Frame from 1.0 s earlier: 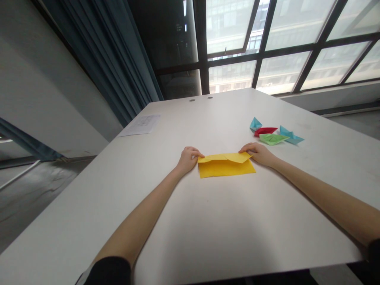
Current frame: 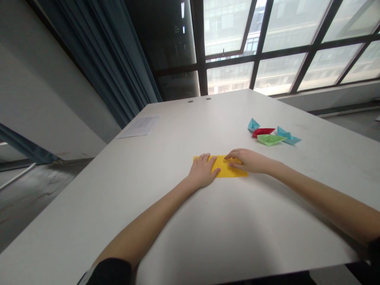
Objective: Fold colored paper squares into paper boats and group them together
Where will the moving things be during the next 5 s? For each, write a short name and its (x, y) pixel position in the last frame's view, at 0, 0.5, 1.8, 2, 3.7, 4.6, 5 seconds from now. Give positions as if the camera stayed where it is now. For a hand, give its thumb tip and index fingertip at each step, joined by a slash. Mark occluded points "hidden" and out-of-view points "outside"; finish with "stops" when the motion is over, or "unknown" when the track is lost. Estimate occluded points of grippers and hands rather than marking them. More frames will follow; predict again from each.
right hand: (229, 164)/(224, 160) (222, 163)/(219, 152) (228, 179)/(222, 164) (229, 181)/(222, 168) (238, 147)/(236, 153) (237, 155)/(237, 151) (237, 156)/(239, 147)

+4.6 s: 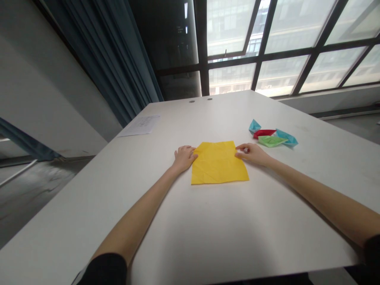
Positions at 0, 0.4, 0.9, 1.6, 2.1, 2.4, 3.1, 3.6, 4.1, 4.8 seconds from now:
left hand: (197, 154)/(196, 149) (199, 149)/(199, 145) (198, 155)/(198, 147) (194, 156)/(200, 157) (205, 169)/(210, 162) (214, 162)/(210, 160) (219, 169)/(212, 154) unknown
right hand: (236, 154)/(237, 150) (236, 155)/(238, 146) (240, 150)/(240, 150) (240, 156)/(234, 159) (232, 163)/(226, 163) (226, 163)/(225, 161) (224, 170)/(222, 154) (229, 172)/(226, 153) (229, 178)/(223, 168) (235, 143)/(233, 147)

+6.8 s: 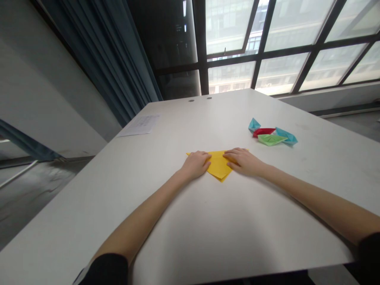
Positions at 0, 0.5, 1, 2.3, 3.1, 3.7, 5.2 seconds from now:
left hand: (209, 162)/(212, 158) (222, 173)/(212, 154) (214, 173)/(197, 151) (201, 149)/(197, 147) (208, 161)/(196, 145) (202, 161)/(196, 149) (196, 160)/(197, 156)
right hand: (229, 162)/(223, 157) (224, 170)/(220, 155) (229, 173)/(227, 152) (232, 158)/(230, 160) (240, 148)/(237, 139) (235, 161)/(230, 157) (240, 152)/(238, 151)

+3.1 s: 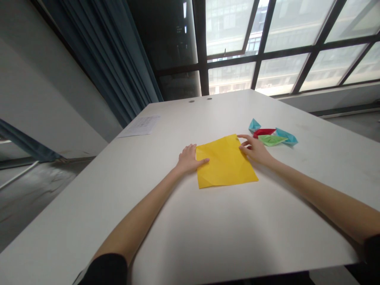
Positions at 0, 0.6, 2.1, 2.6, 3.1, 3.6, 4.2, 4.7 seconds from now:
yellow paper square: (224, 162) (218, 165) (222, 158) (220, 164) (220, 170) (219, 167) (216, 168) (216, 169)
left hand: (209, 160)/(197, 145) (202, 160)/(196, 149) (197, 159)/(198, 156) (190, 157)/(196, 156) (189, 158)/(196, 161) (218, 165)/(216, 157) (207, 172)/(196, 152) unknown
right hand: (240, 147)/(237, 138) (236, 160)/(231, 157) (241, 151)/(239, 150) (246, 154)/(236, 154) (247, 156)/(235, 160) (229, 163)/(222, 157) (228, 173)/(223, 155) (233, 177)/(225, 167)

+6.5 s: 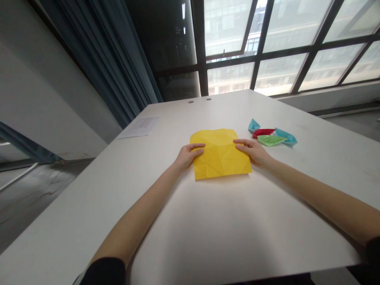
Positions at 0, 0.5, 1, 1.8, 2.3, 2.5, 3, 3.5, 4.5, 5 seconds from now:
yellow paper square: (219, 153) (216, 157) (218, 153) (217, 154) (218, 151) (218, 152) (225, 173) (225, 163) (219, 155) (222, 159)
left hand: (205, 151)/(204, 146) (206, 151)/(205, 146) (206, 150)/(205, 144) (206, 149)/(204, 147) (205, 151)/(204, 145) (204, 151)/(203, 144) (203, 158)/(208, 149) (196, 142)/(199, 138) (207, 148)/(206, 146) (213, 152)/(212, 152)
right hand: (236, 147)/(234, 142) (232, 150)/(230, 147) (235, 146)/(234, 143) (233, 148)/(232, 145) (234, 148)/(232, 143) (235, 149)/(233, 142) (244, 137)/(235, 142) (240, 145)/(237, 141) (234, 147)/(233, 145) (233, 151)/(230, 149)

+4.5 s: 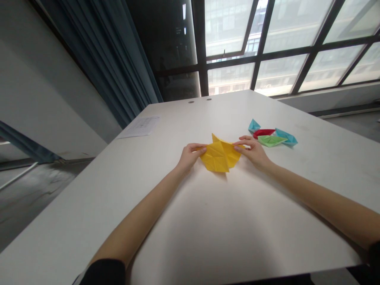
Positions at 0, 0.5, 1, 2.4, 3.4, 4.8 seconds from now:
yellow paper square: (220, 155) (223, 160) (219, 159) (217, 164) (218, 161) (218, 161)
left hand: (208, 149)/(207, 146) (214, 153)/(213, 153) (210, 152)/(209, 146) (218, 167)/(212, 169) (209, 163)/(207, 154) (217, 167)/(214, 164)
right hand: (234, 148)/(234, 145) (233, 151)/(231, 149) (230, 153)/(226, 148) (227, 166)/(222, 166) (228, 164)/(224, 160) (227, 166)/(223, 161)

